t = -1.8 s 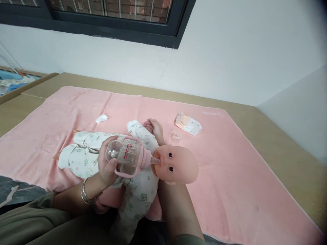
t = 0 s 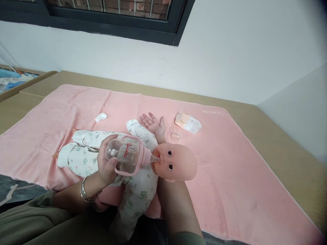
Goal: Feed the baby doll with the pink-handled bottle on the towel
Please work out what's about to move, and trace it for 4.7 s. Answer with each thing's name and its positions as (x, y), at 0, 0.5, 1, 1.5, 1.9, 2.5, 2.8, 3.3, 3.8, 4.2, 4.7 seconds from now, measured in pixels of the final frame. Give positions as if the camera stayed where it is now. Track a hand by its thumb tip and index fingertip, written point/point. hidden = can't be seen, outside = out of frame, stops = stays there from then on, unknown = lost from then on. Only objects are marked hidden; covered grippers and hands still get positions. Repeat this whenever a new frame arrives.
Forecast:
right hand: (165, 113)/(150, 114) (165, 113)/(150, 114) (164, 113)/(150, 115) (159, 115)/(148, 116) (145, 118)/(144, 118) (141, 121)/(141, 120) stops

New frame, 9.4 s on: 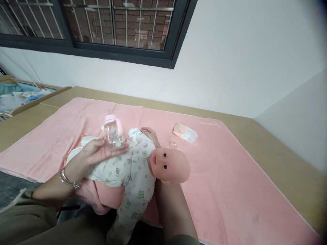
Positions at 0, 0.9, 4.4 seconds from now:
clear baby bottle with pink handles: (114, 133) (122, 121) (123, 121)
baby doll in white patterned onesie: (130, 163) (127, 163) (115, 164)
left hand: (111, 140)/(112, 138) (123, 126)/(119, 129) (144, 201)/(151, 181)

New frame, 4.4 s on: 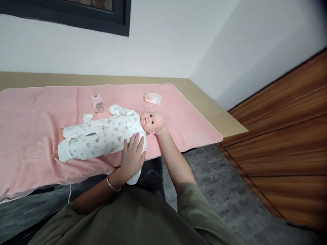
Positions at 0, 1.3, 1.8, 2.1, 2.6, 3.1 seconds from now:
left hand: (144, 151)/(144, 138) (135, 177)/(135, 177) (134, 181)/(132, 183) (141, 198)/(140, 199) (137, 197)/(137, 197) (139, 199)/(139, 201)

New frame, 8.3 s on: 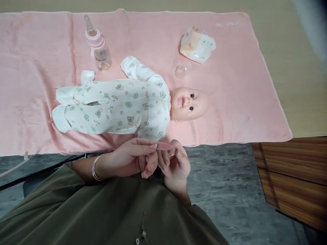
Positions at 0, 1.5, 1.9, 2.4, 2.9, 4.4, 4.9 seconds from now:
left hand: (158, 147)/(171, 148) (130, 128)/(147, 121) (121, 127)/(116, 104) (115, 114)/(113, 96) (119, 114)/(117, 96) (150, 143)/(155, 147) (147, 141)/(150, 142)
right hand: (177, 149)/(172, 158) (183, 148)/(172, 147) (199, 141)/(180, 129) (191, 133)/(177, 125) (188, 133)/(176, 125) (157, 142)/(168, 141) (152, 142)/(165, 145)

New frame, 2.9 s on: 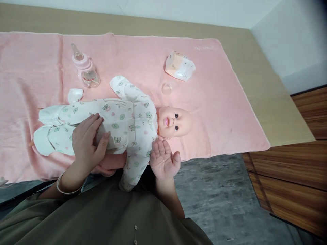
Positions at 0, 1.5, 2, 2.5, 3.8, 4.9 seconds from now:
left hand: (108, 134)/(105, 118) (138, 167)/(143, 171) (135, 163)/(140, 164) (134, 164)/(140, 166) (134, 165)/(140, 170) (142, 181)/(147, 184)
right hand: (178, 150)/(165, 142) (146, 165)/(157, 164) (141, 164)/(154, 167) (140, 164)/(154, 167) (148, 180)/(156, 175) (148, 183)/(151, 167)

